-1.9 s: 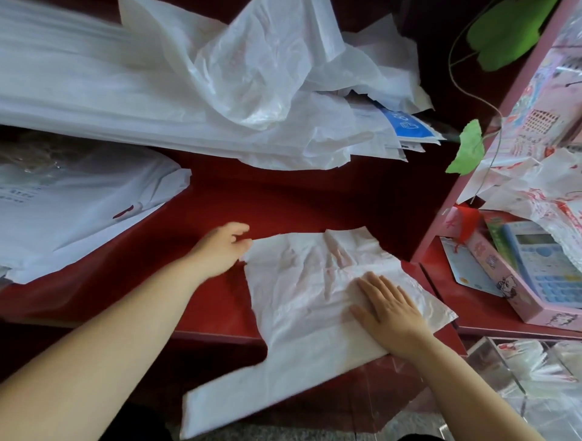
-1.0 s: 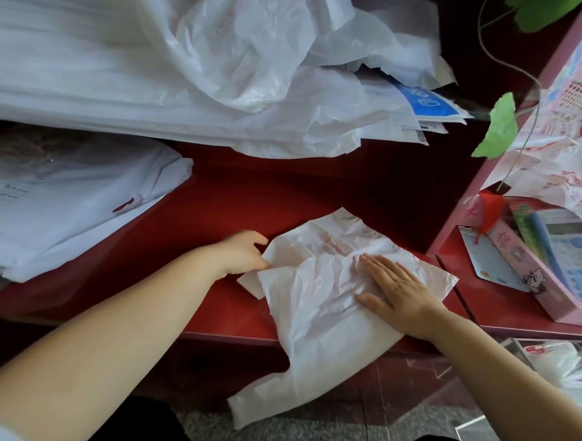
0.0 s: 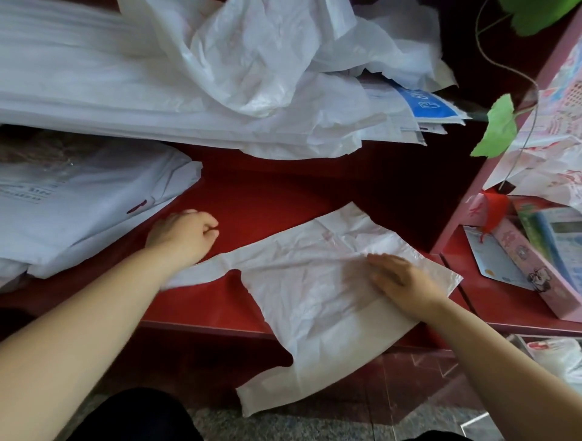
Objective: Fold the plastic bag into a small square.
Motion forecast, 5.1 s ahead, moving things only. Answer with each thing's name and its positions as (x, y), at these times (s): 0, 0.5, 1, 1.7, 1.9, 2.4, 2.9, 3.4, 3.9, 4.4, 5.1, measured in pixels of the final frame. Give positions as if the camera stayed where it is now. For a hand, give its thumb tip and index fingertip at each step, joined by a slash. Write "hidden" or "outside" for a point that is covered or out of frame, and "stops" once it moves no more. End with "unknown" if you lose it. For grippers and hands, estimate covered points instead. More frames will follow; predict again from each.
white plastic bag with red print: (332, 291) (336, 291) (304, 284) (318, 301) (330, 308) (342, 324) (348, 297) (332, 281) (325, 282) stops
left hand: (217, 227)/(216, 219) (333, 266)/(328, 239) (229, 277)/(214, 250) (160, 366)/(159, 333) (177, 334)/(166, 336) (239, 368)/(244, 379) (259, 268)/(279, 272) (268, 282)/(259, 265) (255, 273)/(237, 274) (249, 312)/(274, 279) (266, 211)/(274, 212)
right hand: (370, 271)/(361, 250) (351, 249)/(354, 227) (373, 276)/(370, 273) (340, 403)/(331, 405) (404, 410)/(410, 385) (473, 433)/(440, 405) (431, 275)/(421, 297) (388, 262)/(391, 278) (388, 270)/(384, 266) (392, 259)/(399, 278) (390, 268)/(393, 250)

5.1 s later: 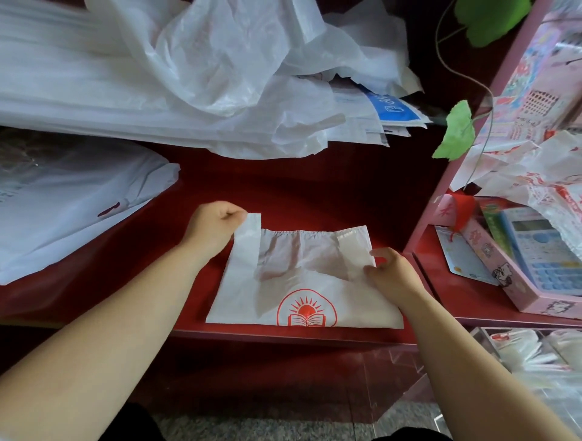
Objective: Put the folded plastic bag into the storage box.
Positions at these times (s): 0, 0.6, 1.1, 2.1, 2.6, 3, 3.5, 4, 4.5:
white plastic bag with red print: (303, 280) (308, 278) (307, 280) (316, 306) (333, 301) (336, 284) (322, 287) (326, 281) (328, 282)
left hand: (242, 212)/(250, 214) (290, 307)/(292, 260) (291, 315)/(299, 264) (220, 362)/(239, 309) (253, 312)/(279, 317) (250, 274)/(245, 295) (247, 266)/(242, 267) (274, 258)/(254, 238) (307, 277)/(305, 247)
right hand: (365, 267)/(368, 249) (365, 262)/(373, 247) (316, 324)/(319, 268) (406, 354)/(389, 337) (416, 339)/(401, 327) (418, 292)/(422, 307) (398, 271)/(398, 278) (396, 272)/(402, 280) (410, 277)/(418, 249)

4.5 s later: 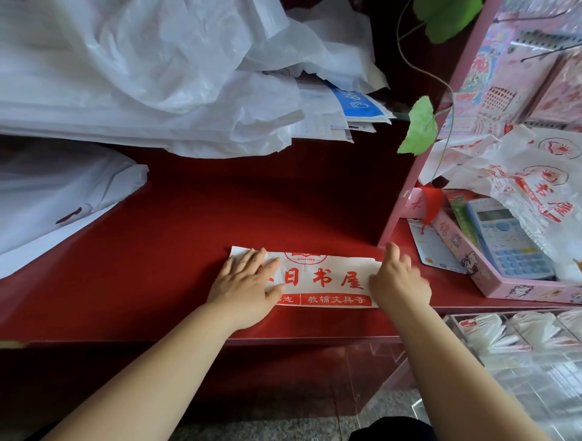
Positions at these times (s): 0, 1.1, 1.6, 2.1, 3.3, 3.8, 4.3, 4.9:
white plastic bag with red print: (305, 279) (261, 295) (277, 311) (287, 283) (286, 283) (287, 305) (288, 294) (289, 291)
left hand: (282, 276)/(280, 246) (241, 396)/(225, 280) (251, 365)/(265, 346) (250, 300)/(248, 285) (295, 322)/(282, 294) (268, 350)/(275, 331) (266, 287)/(257, 299) (267, 269)/(259, 253)
right hand: (384, 270)/(391, 242) (310, 336)/(307, 273) (278, 357)/(268, 339) (302, 285)/(305, 307) (304, 288)/(312, 279) (298, 366)/(294, 306) (313, 294)/(318, 306) (320, 266)/(325, 272)

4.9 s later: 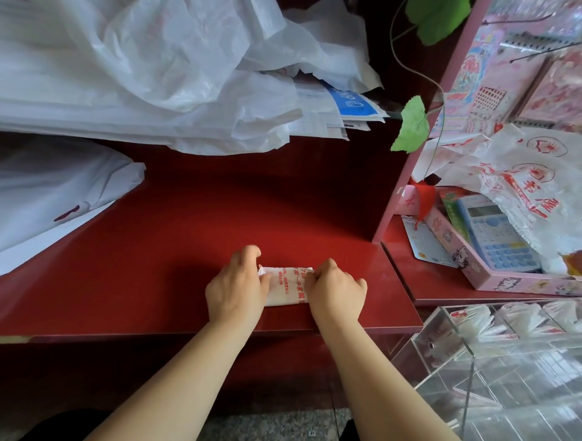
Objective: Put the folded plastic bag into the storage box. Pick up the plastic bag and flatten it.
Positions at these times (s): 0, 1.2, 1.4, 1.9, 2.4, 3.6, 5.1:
white plastic bag with red print: (286, 286) (301, 377) (328, 386) (422, 357) (498, 357) (464, 391) hidden
white plastic bag with red print: (527, 188) (527, 188) (527, 188) (527, 188) (527, 188) (527, 188) (450, 262)
left hand: (265, 265)/(257, 249) (262, 376)/(298, 361) (301, 360)/(334, 345) (422, 349)/(425, 350) (521, 349)/(495, 351) (439, 329)/(429, 325) (336, 245)/(331, 245)
right hand: (317, 262)/(321, 268) (306, 350)/(312, 320) (328, 378)/(322, 375) (461, 373)/(469, 376) (494, 407)/(462, 386) (485, 402)/(468, 400) (399, 295)/(393, 288)

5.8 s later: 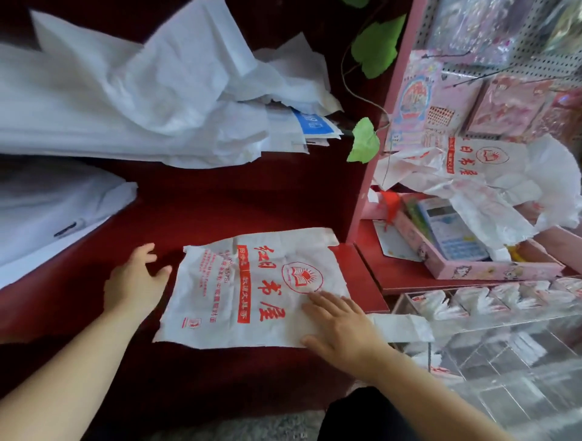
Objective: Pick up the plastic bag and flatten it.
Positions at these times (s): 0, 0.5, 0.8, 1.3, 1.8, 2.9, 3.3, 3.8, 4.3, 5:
white plastic bag with red print: (264, 286) (243, 289) (244, 286) (236, 278) (238, 298) (247, 269) (250, 281) (241, 281) stops
left hand: (165, 265)/(155, 247) (235, 308)/(233, 263) (218, 310)/(227, 258) (212, 306)/(217, 250) (228, 264)/(217, 244) (203, 360)/(195, 319) (173, 339)/(191, 324) (187, 265)/(184, 257) (149, 243)/(145, 257) (178, 274)/(174, 270)
right hand: (296, 331)/(297, 298) (292, 269)/(292, 258) (310, 263)/(315, 246) (331, 294)/(354, 307) (235, 252)/(234, 229) (301, 355)/(301, 310) (322, 328)/(315, 321) (314, 275)/(310, 284) (304, 263)/(309, 269) (301, 268)/(311, 272)

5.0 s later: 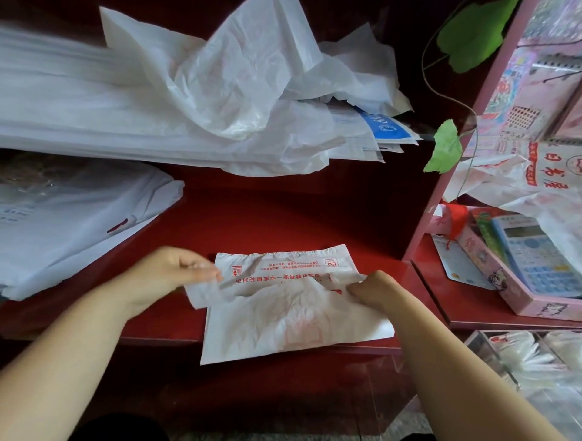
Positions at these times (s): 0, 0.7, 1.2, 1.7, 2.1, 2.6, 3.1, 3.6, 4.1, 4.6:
white plastic bag with red print: (293, 305) (304, 296) (308, 300) (298, 297) (293, 301) (285, 292) (285, 291) (279, 291) (277, 301) (291, 309)
left hand: (230, 291)/(224, 284) (253, 311)/(244, 299) (266, 330)/(264, 324) (263, 339)/(260, 319) (238, 331)/(228, 345) (223, 290)/(210, 265) (197, 295)/(213, 274) (266, 327)/(254, 309) (245, 336)/(254, 337) (207, 374)/(230, 326)
right hand: (353, 286)/(362, 291) (341, 275)/(359, 243) (339, 252)/(343, 249) (338, 342)/(334, 316) (346, 342)/(335, 319) (348, 308)/(326, 290) (355, 285)/(358, 263) (326, 286)/(336, 259) (341, 359)/(333, 317) (368, 368)/(359, 310)

